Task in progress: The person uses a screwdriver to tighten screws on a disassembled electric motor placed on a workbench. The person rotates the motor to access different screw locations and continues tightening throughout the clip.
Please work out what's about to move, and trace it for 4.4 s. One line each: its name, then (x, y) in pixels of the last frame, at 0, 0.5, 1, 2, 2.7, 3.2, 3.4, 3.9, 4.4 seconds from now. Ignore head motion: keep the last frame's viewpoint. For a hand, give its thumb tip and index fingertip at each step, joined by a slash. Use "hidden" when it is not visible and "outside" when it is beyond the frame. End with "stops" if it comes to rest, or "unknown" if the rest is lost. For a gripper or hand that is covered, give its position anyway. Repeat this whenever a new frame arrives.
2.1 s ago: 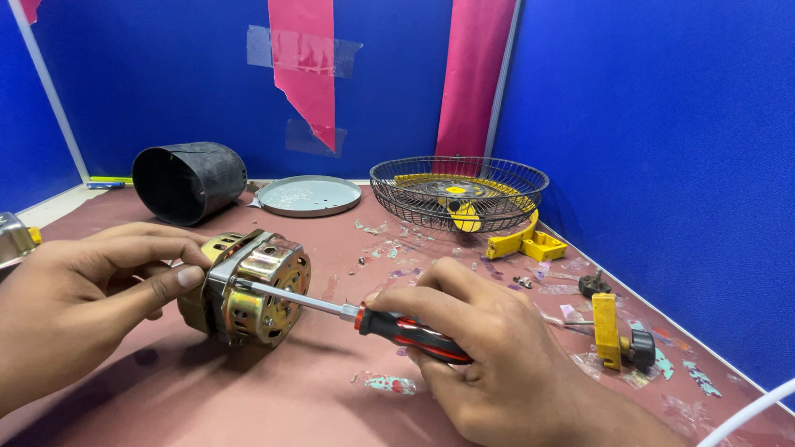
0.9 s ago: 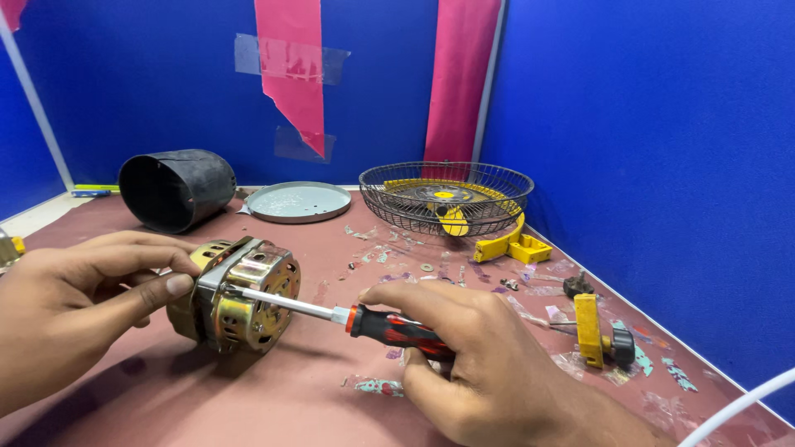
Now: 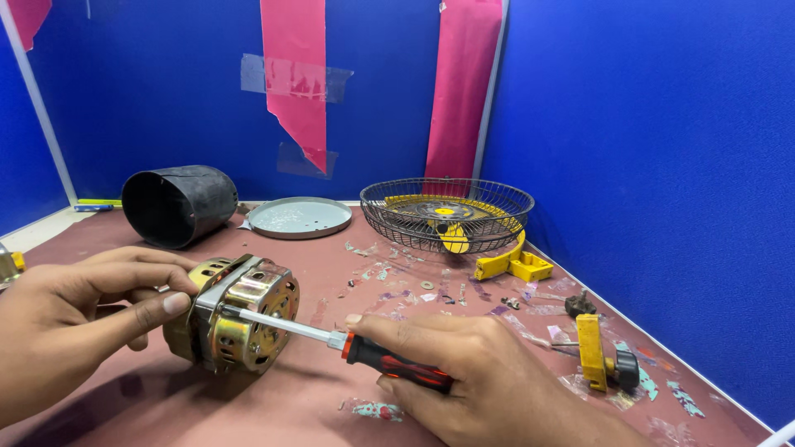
right hand: (391, 393)/(357, 328) (400, 386)/(358, 334) (388, 400)/(353, 337) (395, 391)/(364, 331) (410, 387)/(363, 344) (402, 388)/(364, 346) (403, 389)/(364, 346) (403, 378)/(359, 330) (408, 369)/(365, 303)

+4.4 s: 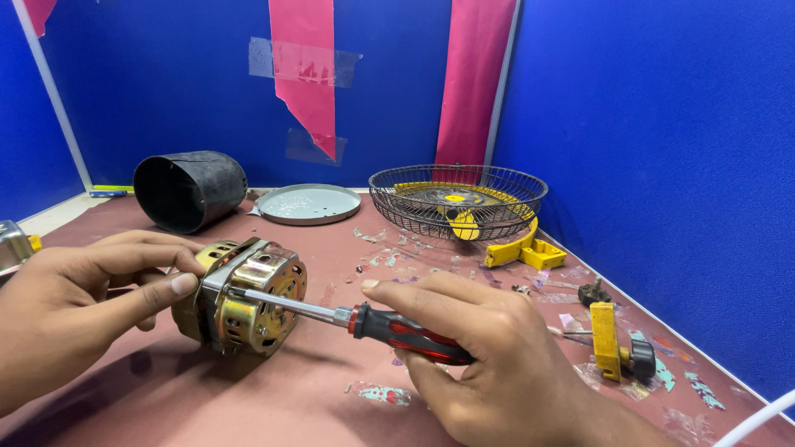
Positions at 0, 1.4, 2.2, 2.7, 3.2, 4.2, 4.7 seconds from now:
right hand: (417, 354)/(375, 287) (414, 349)/(381, 301) (410, 360)/(411, 341) (404, 356)/(397, 311) (411, 356)/(381, 311) (417, 356)/(380, 313) (422, 355)/(374, 316)

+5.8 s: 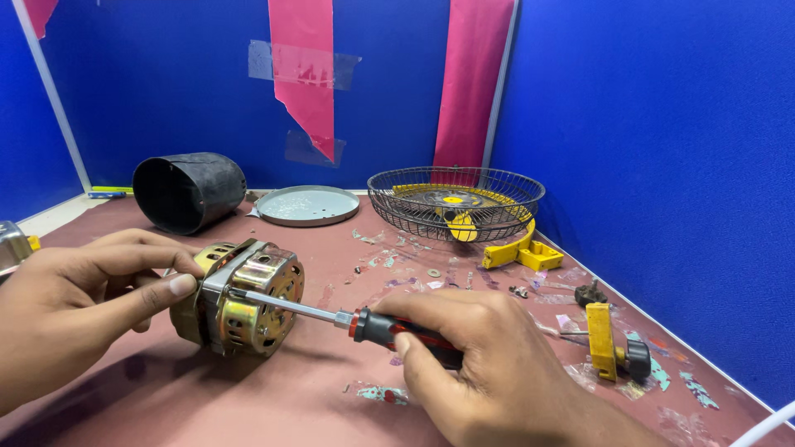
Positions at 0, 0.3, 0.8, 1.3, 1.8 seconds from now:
right hand: (412, 352)/(378, 317) (425, 348)/(379, 307) (412, 355)/(371, 312) (391, 361)/(378, 322) (393, 363)/(381, 322)

